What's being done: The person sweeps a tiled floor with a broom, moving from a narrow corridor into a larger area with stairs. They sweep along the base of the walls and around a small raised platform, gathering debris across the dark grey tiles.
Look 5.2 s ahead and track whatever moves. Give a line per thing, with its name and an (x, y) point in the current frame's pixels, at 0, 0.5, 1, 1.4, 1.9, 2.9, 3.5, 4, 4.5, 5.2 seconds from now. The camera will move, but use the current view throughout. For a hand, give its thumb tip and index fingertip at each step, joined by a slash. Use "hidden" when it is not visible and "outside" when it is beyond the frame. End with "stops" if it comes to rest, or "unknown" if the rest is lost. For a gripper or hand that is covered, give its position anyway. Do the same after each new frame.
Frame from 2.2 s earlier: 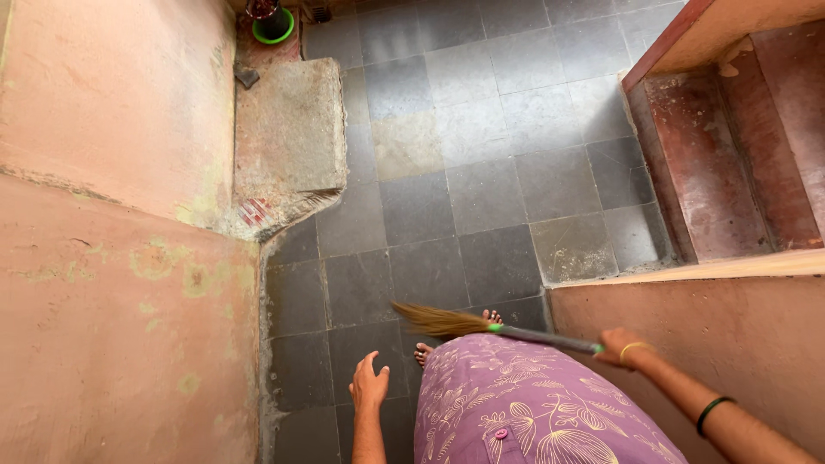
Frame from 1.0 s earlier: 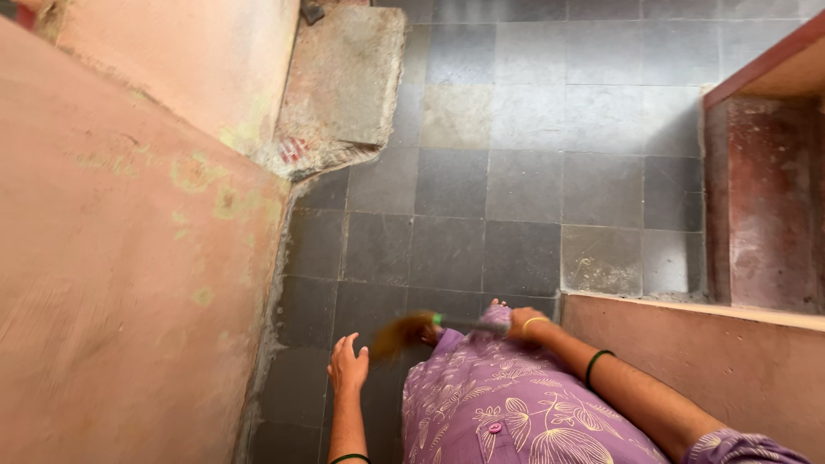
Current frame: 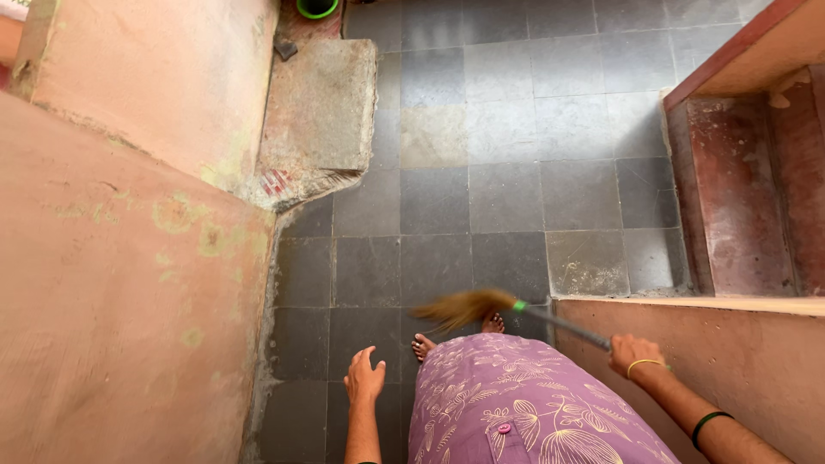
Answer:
grass broom with green grip: (536, 313) (503, 245) (537, 284) (462, 230) (429, 278) (364, 220) (440, 200) (456, 254) (449, 232) (498, 170)
left hand: (382, 361)/(371, 345) (390, 383)/(375, 368) (380, 359)/(363, 348) (346, 264)/(325, 245) (322, 255)/(306, 240) (323, 292)/(312, 277) (336, 268)/(328, 251) (346, 263)/(338, 246) (353, 258)/(345, 243) (361, 244)/(353, 229)
right hand: (611, 352)/(619, 350) (594, 327)/(597, 314) (630, 320)/(630, 319) (552, 289)/(551, 274) (503, 293)/(504, 290) (409, 250)/(412, 250) (490, 279)/(497, 270) (520, 301)/(524, 295) (527, 294)/(531, 286) (533, 239)/(541, 239)

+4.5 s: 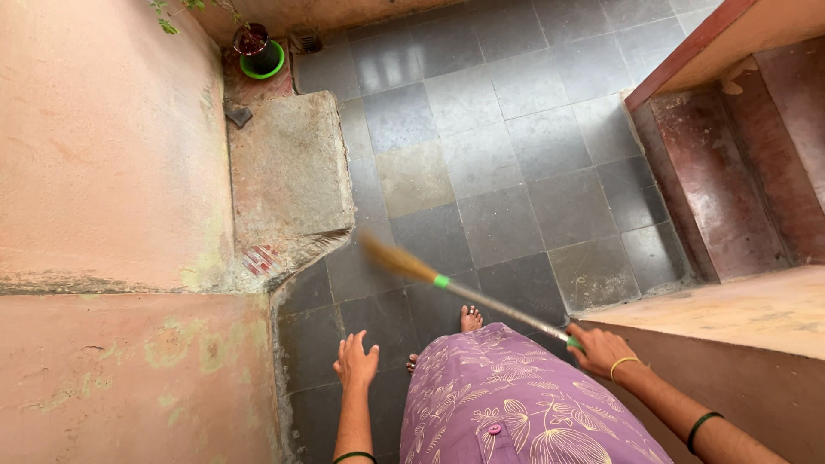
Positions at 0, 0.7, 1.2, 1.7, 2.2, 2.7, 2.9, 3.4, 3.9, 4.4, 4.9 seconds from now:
grass broom with green grip: (470, 295) (501, 215) (528, 280) (522, 200) (493, 313) (420, 183) (440, 174) (478, 304) (448, 195) (510, 276) (486, 225)
left hand: (376, 347)/(362, 330) (381, 329)/(366, 313) unknown
right hand: (571, 350)/(571, 336) (557, 282)/(564, 279) (602, 310)/(609, 303) (566, 296)/(579, 282) (500, 380)/(507, 378) (421, 255)/(431, 249) (434, 274)/(451, 258) (435, 343)/(439, 349) (414, 256)/(426, 254) (440, 333)/(464, 335) (449, 280)/(463, 278)

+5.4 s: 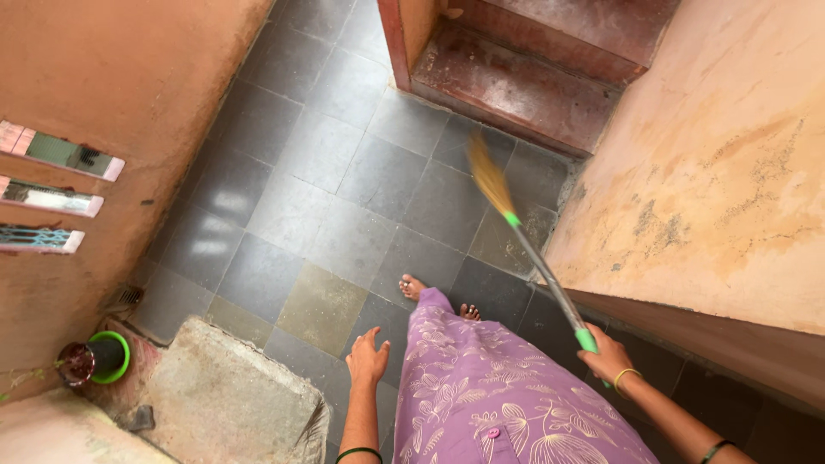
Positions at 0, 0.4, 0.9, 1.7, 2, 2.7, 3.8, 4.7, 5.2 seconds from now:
grass broom with green grip: (528, 246) (466, 295) (527, 253) (443, 204) (525, 204) (518, 196) (470, 182) (446, 144) (511, 148)
left hand: (387, 344)/(374, 328) (386, 331)/(377, 315) (387, 311)/(377, 300) (380, 292)/(371, 281) (388, 288)/(379, 277) (425, 253)/(415, 242) (400, 281)/(390, 271) (415, 282)/(401, 276) (429, 206)/(416, 204)
right hand: (579, 354)/(580, 321) (518, 355)/(517, 344) (589, 383)/(590, 339) (510, 288)/(506, 258) (595, 321)/(594, 282) (624, 298)/(606, 256) (550, 260)/(540, 230) (537, 198)/(520, 173) (574, 178)/(567, 172)

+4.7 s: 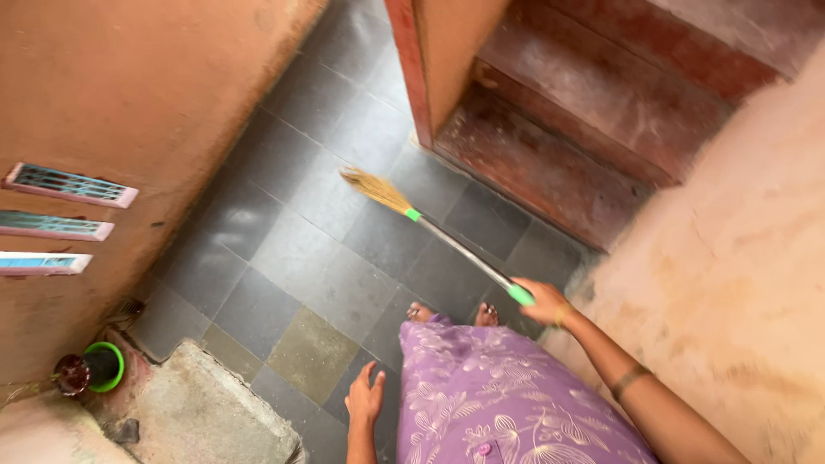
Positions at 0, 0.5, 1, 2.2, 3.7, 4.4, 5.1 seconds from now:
grass broom with green grip: (438, 232) (511, 239) (431, 162) (462, 129) (538, 110) (515, 90) (536, 81)
left hand: (382, 370)/(372, 358) (415, 287)/(404, 279) (414, 204)/(403, 198) (529, 212)/(514, 221) (548, 209)/(534, 219) (565, 206)/(551, 216) (581, 194)/(560, 206)
right hand: (524, 309)/(512, 276) (571, 290)/(567, 279) (510, 207)/(500, 186) (566, 47)/(542, 55) (626, 24)/(599, 32) (634, 7)/(616, 9) (611, 37)/(603, 37)

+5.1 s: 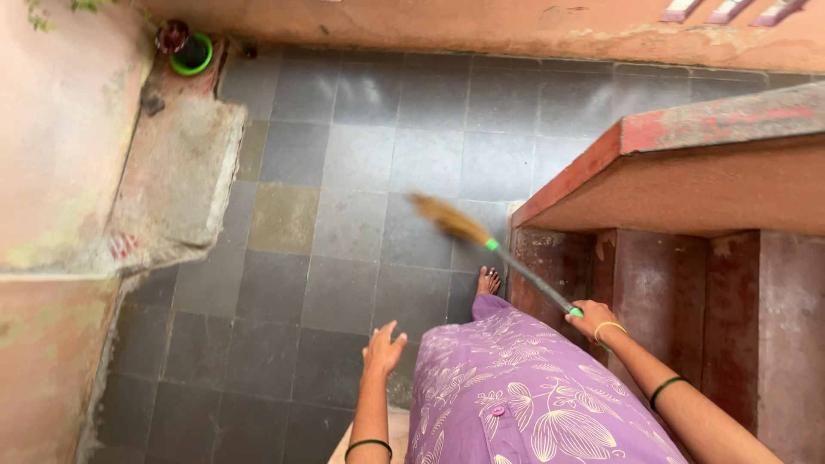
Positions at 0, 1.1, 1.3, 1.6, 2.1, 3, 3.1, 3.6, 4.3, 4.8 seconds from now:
grass broom with green grip: (509, 259) (529, 259) (521, 283) (522, 250) (492, 206) (513, 242) (521, 236) (523, 261) (528, 297) (521, 296)
left hand: (405, 336)/(393, 321) (407, 346)/(398, 333) (406, 345)/(398, 333) (405, 345)/(398, 333) (405, 341)/(398, 330) (407, 340)/(400, 327) (407, 340)/(400, 326) (406, 344)/(399, 331) (419, 356)/(411, 342) (425, 363)/(420, 353)
right hand: (567, 317)/(569, 311) (584, 350)/(584, 338) (581, 349)/(584, 342) (547, 307)/(544, 313) (517, 277)/(514, 272) (531, 299)/(538, 286) (535, 302)/(545, 284) (560, 323)/(565, 303) (580, 348)/(579, 330) (581, 353)/(572, 334)

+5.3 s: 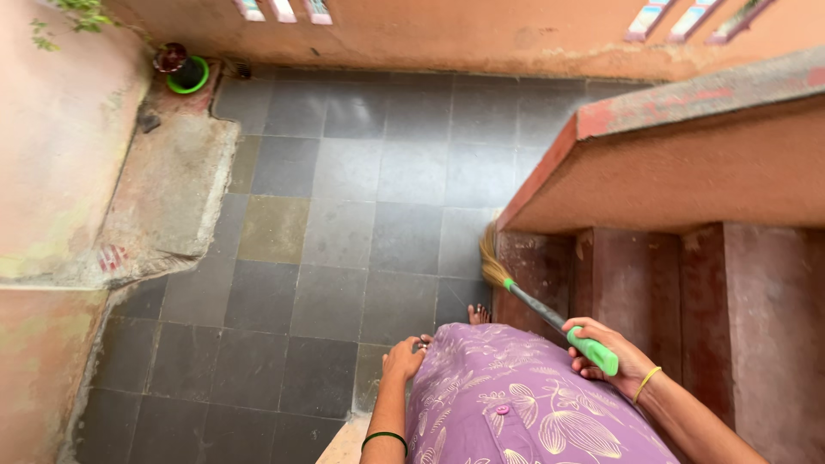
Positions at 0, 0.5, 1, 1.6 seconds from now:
grass broom with green grip: (525, 296) (541, 305) (548, 310) (537, 333)
left hand: (424, 352)/(418, 342) (433, 357)/(427, 345) (445, 351)/(437, 336) (462, 353)/(459, 331)
right hand: (579, 332)/(568, 330) (592, 336)/(577, 344) (611, 334)/(581, 349) (597, 359)/(564, 365)

